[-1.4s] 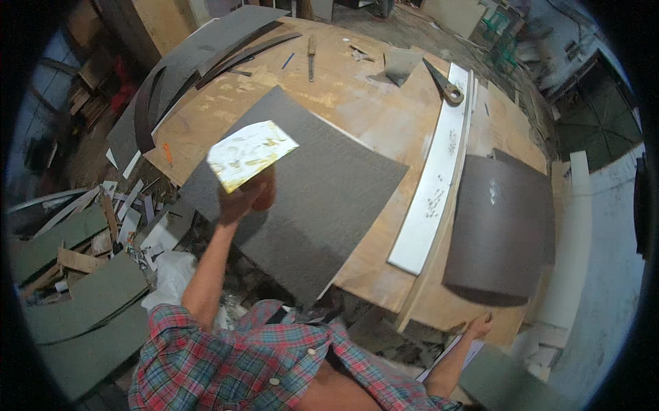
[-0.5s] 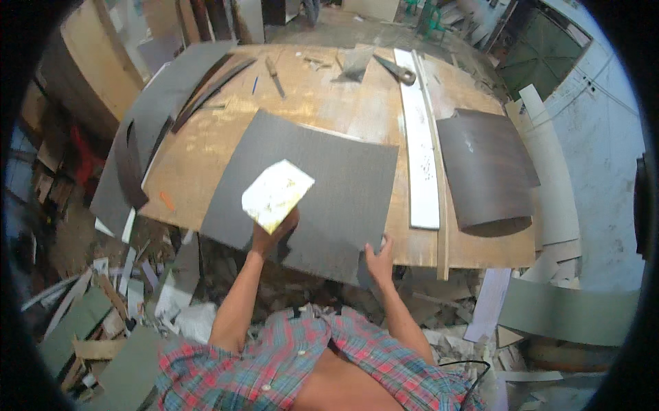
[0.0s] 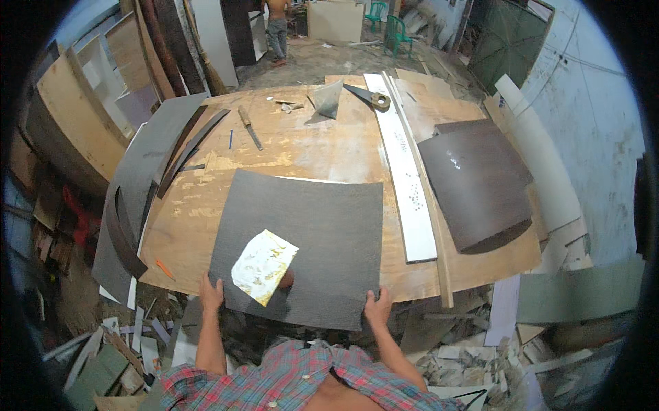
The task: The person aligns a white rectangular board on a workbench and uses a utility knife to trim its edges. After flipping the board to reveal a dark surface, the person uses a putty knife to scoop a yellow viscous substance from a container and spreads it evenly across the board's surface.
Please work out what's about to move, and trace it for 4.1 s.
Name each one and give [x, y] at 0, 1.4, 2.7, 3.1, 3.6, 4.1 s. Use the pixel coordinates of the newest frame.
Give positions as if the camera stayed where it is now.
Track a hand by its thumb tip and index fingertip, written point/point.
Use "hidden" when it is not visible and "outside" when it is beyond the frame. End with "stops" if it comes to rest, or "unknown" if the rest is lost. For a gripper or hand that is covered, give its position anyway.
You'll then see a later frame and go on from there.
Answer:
amber glue container: [283, 279] [290, 288] [304, 248] [282, 239] [291, 204] [290, 186]
white glue-stained spreader card: [265, 266] [317, 268] [430, 307] [403, 303] [403, 314] [401, 313]
left hand: [219, 280]/[206, 271] [285, 299]/[266, 260] [295, 270]/[291, 241] [268, 255]/[271, 229] [269, 216]/[277, 191] [270, 197]/[275, 172]
right hand: [370, 292]/[379, 285] [277, 249]/[260, 233] [425, 328]/[431, 323] [425, 323]/[422, 321] [416, 324]/[411, 313] [412, 322]/[409, 311]

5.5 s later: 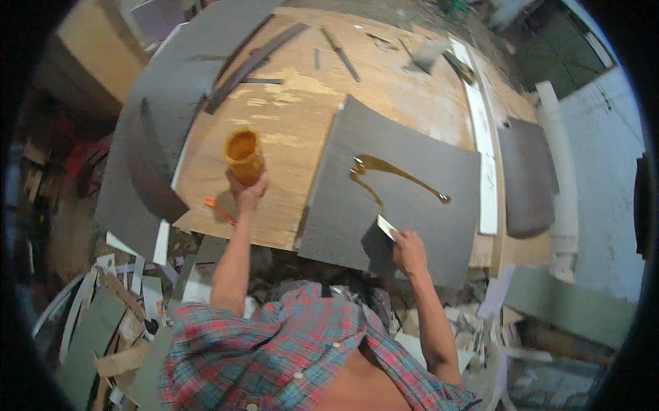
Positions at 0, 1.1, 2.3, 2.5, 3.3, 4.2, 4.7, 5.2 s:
amber glue container: [245, 157] [243, 171] stops
white glue-stained spreader card: [388, 228] [368, 156] [333, 220] [346, 236] [321, 210] [356, 230] [375, 163] [358, 228]
left hand: [265, 177]/[239, 167] [308, 210]/[306, 200] [320, 189]/[318, 189] [319, 190]/[317, 190] [317, 189]/[316, 191] [313, 186]/[312, 188] stops
right hand: [401, 244]/[394, 230] [377, 161]/[375, 158] [357, 244]/[351, 231] [362, 252]/[355, 239] [336, 225]/[328, 215] [368, 245]/[361, 232] [388, 169]/[382, 161] [364, 246]/[356, 233]

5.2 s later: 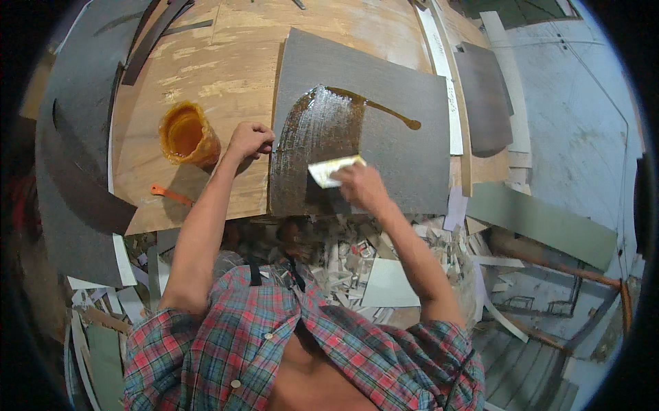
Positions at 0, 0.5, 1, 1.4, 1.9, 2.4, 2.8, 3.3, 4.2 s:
white glue-stained spreader card: [335, 171] [433, 210] [415, 142] [424, 97] [408, 110] [422, 158] [423, 207] [463, 163] [423, 134]
left hand: [272, 136]/[271, 138] [273, 135]/[271, 136] [248, 136]/[242, 133] [422, 210]/[423, 192] [411, 212]/[412, 200] [405, 209]/[409, 198] [389, 202]/[392, 191] [386, 200]/[393, 185] [388, 206]/[396, 191]
right hand: [345, 188]/[334, 176] [458, 223]/[451, 211] [427, 156]/[421, 144] [435, 103]/[427, 96] [423, 111]/[411, 105] [434, 164]/[425, 159] [433, 212]/[426, 207] [475, 172]/[469, 159] [434, 135]/[427, 129]

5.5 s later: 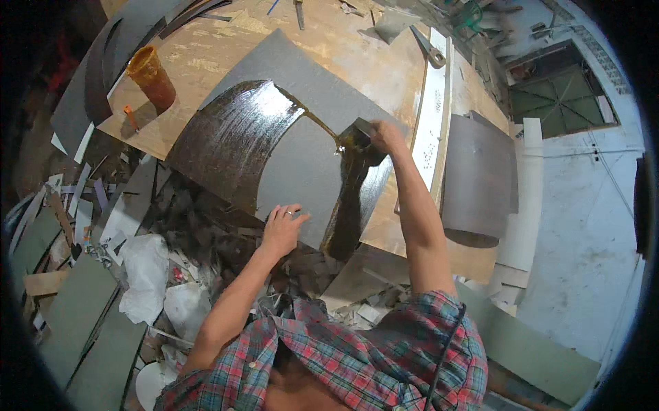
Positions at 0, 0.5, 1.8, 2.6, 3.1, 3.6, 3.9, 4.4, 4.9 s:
white glue-stained spreader card: [360, 130] [311, 264] [284, 248] [317, 103] [256, 234] [321, 80] [285, 88] [229, 240] [394, 119]
left hand: [295, 229]/[306, 215] [287, 215]/[297, 205] [204, 237]/[213, 229] [174, 329]/[180, 335] [157, 286]/[161, 288] [149, 296]/[154, 296] [174, 335]/[177, 334] [144, 270]/[149, 268] [144, 294]/[150, 291]
right hand: [370, 131]/[366, 125] [327, 272]/[321, 263] [300, 257]/[297, 248] [324, 108]/[319, 99] [271, 249]/[264, 235] [329, 95]/[327, 85] [293, 95]/[292, 90] [241, 249]/[240, 239] [399, 133]/[399, 124]

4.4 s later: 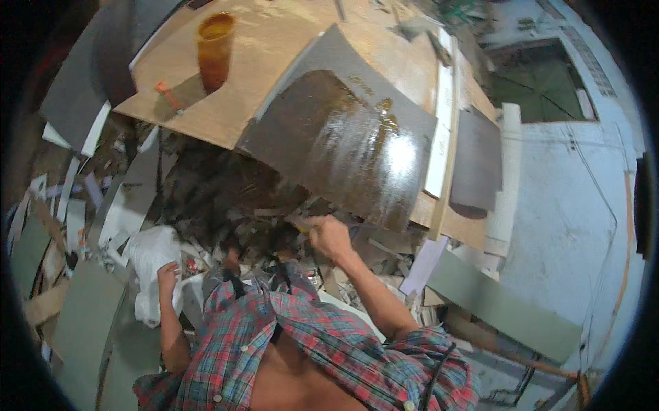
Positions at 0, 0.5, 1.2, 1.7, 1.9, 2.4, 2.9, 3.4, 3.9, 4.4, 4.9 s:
white glue-stained spreader card: [300, 223] [424, 116] [379, 118] [345, 217] [344, 211] [310, 76] [340, 63] [294, 70] [214, 169] [376, 47] [332, 81]
left hand: [171, 266]/[175, 263] [174, 293]/[178, 288] [182, 264]/[185, 254] [183, 297]/[190, 296] [173, 275]/[177, 272] [193, 316]/[195, 311] [171, 279]/[172, 271] [193, 298]/[194, 291] [192, 293]/[195, 287] [179, 295]/[180, 290] [201, 315]/[203, 309]
right hand: [315, 230]/[310, 220] [428, 128]/[428, 120] [391, 125]/[385, 119] [359, 225]/[353, 219] [366, 215]/[358, 203] [320, 92]/[316, 79] [338, 57]/[345, 61] [293, 69]/[300, 72] [231, 162]/[226, 155] [384, 60]/[381, 49] [334, 87]/[333, 80]

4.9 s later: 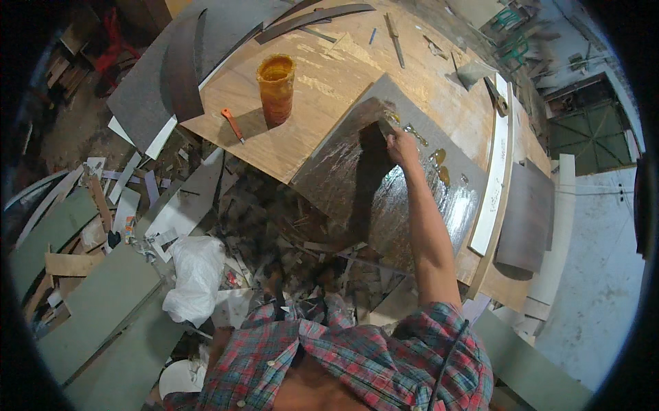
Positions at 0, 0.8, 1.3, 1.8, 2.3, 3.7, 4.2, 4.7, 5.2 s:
dark gray laminate sheet: [389, 177] [389, 177] [403, 181] [390, 179] [398, 173] [399, 179] [401, 171] [392, 165] [401, 184]
white glue-stained spreader card: [387, 130] [349, 275] [452, 293] [488, 177] [485, 211] [487, 222] [449, 257] [440, 275] [437, 280]
left hand: [228, 325]/[231, 321] [220, 265]/[221, 260] [322, 214]/[323, 206] [308, 216]/[302, 209] [308, 154]/[309, 166] [365, 291]/[356, 288] [315, 212]/[315, 216] [346, 215]/[336, 223] [357, 224]/[347, 227]
right hand: [388, 136]/[389, 130] [358, 270]/[360, 263] [461, 301]/[460, 289] [498, 181]/[490, 172] [495, 218]/[490, 208] [498, 227]/[494, 225] [461, 260]/[458, 259] [455, 278]/[450, 277] [450, 282]/[446, 282]

